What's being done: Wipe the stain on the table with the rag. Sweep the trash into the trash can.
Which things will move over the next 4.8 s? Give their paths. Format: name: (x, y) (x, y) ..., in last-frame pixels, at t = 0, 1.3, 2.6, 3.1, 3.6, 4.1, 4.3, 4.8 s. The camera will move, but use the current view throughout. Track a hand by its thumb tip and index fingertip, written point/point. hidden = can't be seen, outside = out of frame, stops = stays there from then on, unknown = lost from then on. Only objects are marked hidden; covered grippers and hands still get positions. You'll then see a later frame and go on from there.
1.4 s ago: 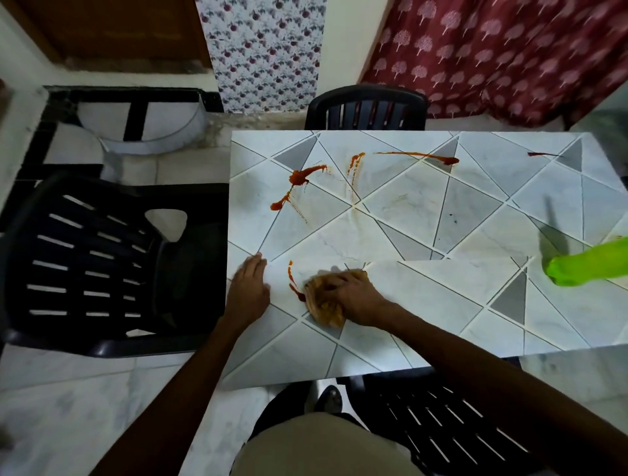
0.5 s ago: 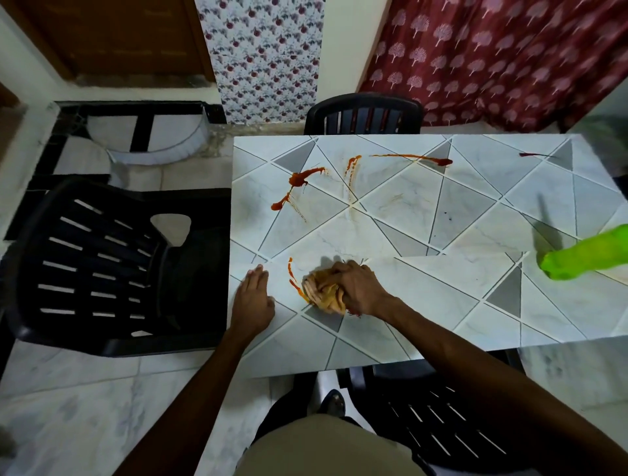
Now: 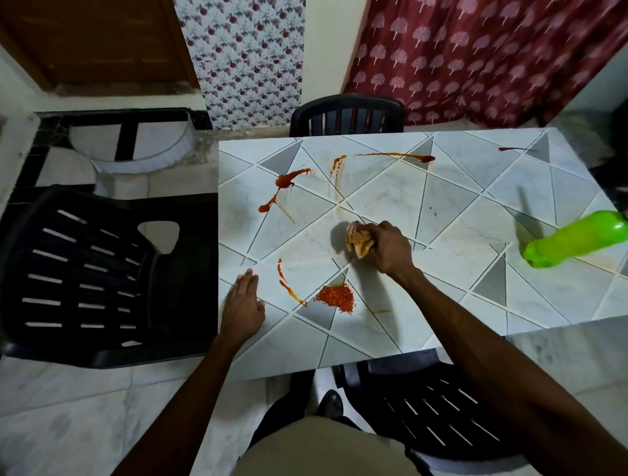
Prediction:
orange-yellow rag: (359, 240) (335, 298) (303, 317) (309, 274) (283, 309) (299, 279) (309, 282) (154, 372)
pile of red crumbs: (336, 296) (315, 324) (292, 326) (294, 325) (294, 338) (292, 331) stops
left hand: (261, 299)/(253, 274) (264, 322)/(255, 294) (258, 339)/(259, 326) (248, 324)/(257, 323) (246, 325)/(255, 323) (248, 326)/(256, 321) (246, 315)/(250, 308) (97, 416)/(105, 407)
right hand: (369, 245)/(362, 230) (341, 305)/(330, 291) (297, 315)/(303, 301) (317, 281)/(317, 266) (293, 319)/(286, 303) (312, 292)/(306, 284) (314, 269)/(309, 257) (148, 355)/(142, 359)

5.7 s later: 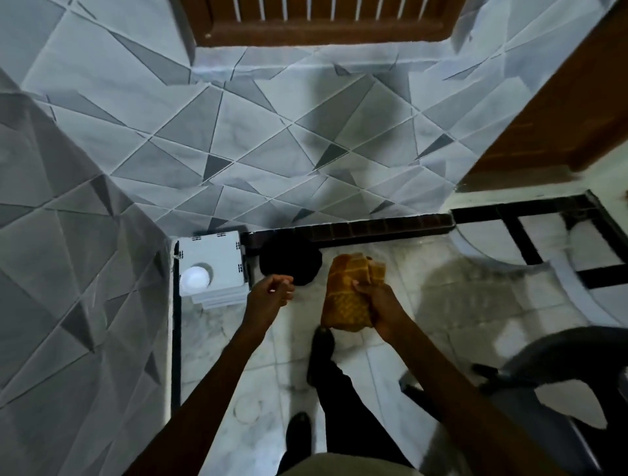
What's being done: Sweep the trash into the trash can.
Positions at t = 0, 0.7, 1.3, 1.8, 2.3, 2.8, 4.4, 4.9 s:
orange-yellow rag: (350, 292) (304, 265) (298, 272) (320, 286) (381, 421) outside outside outside
trash can with black liner: (290, 258) (290, 258) (291, 256) (304, 271) (338, 379) outside outside outside
left hand: (285, 283)/(292, 284) (266, 262)/(266, 260) (270, 265)/(268, 267) (282, 273)/(276, 276) (295, 388)/(294, 379) outside outside outside
right hand: (350, 286)/(350, 278) (304, 260)/(306, 262) (300, 265)/(303, 269) (324, 279)/(324, 282) (390, 416)/(385, 404) outside outside outside

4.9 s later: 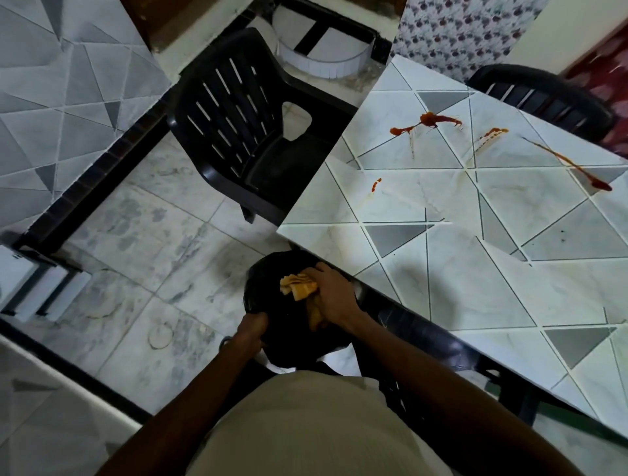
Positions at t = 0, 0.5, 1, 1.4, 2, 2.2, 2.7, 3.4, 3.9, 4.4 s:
orange-yellow rag: (302, 291) (394, 242) (307, 260) (356, 221) (201, 269) (137, 256) (22, 206) (50, 195) (84, 210) (48, 194)
trash can with black liner: (294, 312) (300, 309) (293, 309) (289, 301) (204, 295) (131, 282) (19, 238) (51, 211) (81, 220) (87, 211)
left hand: (268, 316)/(265, 324) (273, 321)/(271, 326) (265, 321)/(265, 323) (255, 319)/(259, 319) (174, 317)/(178, 317) (103, 307)/(112, 304) outside/(1, 264) (41, 234)/(43, 232) (71, 236)/(76, 238) (43, 227)/(44, 238)
right hand: (309, 296)/(298, 280) (400, 243)/(397, 224) (316, 266)/(309, 243) (361, 224)/(361, 210) (201, 260)/(195, 248) (133, 244)/(136, 239) (14, 195)/(24, 198) (51, 191)/(51, 191) (82, 206)/(89, 206) (47, 192)/(50, 191)

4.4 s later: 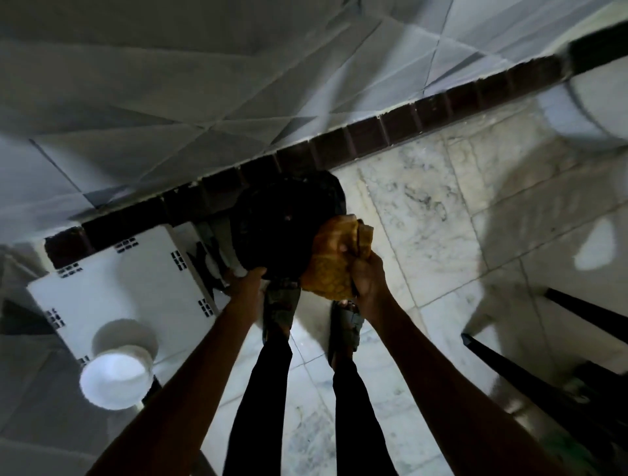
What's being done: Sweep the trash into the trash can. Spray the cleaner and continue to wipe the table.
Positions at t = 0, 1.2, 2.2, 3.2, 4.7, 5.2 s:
orange-yellow rag: (336, 257) hidden outside outside outside outside

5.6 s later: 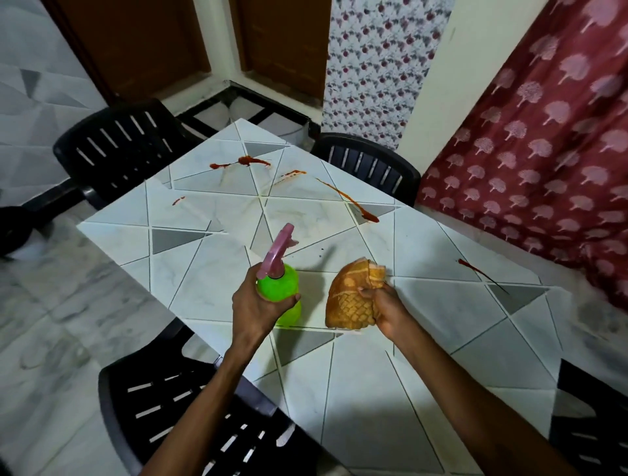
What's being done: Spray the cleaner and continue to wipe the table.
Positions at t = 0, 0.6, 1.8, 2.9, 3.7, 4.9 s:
orange-yellow rag: (353, 294) (296, 239) (300, 244) stops
green spray bottle with pink nozzle: (279, 283) (261, 273) (426, 339) (535, 432) (412, 335) outside
left hand: (298, 298)/(273, 269) (278, 287)/(253, 257) (458, 361)/(418, 329) (450, 325)/(432, 283) (374, 291)/(357, 262) (382, 403)/(362, 344)
right hand: (353, 292)/(353, 280) (297, 234)/(297, 232) (411, 324)/(435, 282) (592, 372)/(593, 361) (430, 264)/(426, 255) (498, 404)/(488, 383)

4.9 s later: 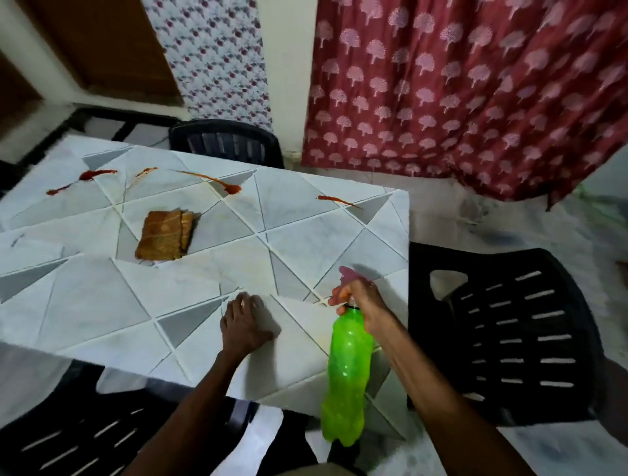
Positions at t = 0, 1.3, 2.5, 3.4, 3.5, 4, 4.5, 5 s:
green spray bottle with pink nozzle: (347, 367) (296, 433) outside (460, 451) (445, 435) (311, 307) (137, 251) (36, 214)
left hand: (275, 336)/(247, 297) (203, 384)/(188, 328) (340, 414)/(328, 341) (336, 370)/(339, 306) (329, 355)/(334, 295) (256, 291)/(252, 266) (127, 282)/(102, 275) (107, 299)/(67, 279)
right hand: (344, 290)/(337, 278) (254, 339)/(250, 352) (453, 435)/(432, 405) (434, 360)/(421, 333) (424, 345)/(417, 320) (294, 242)/(288, 233) (113, 212)/(95, 188) outside

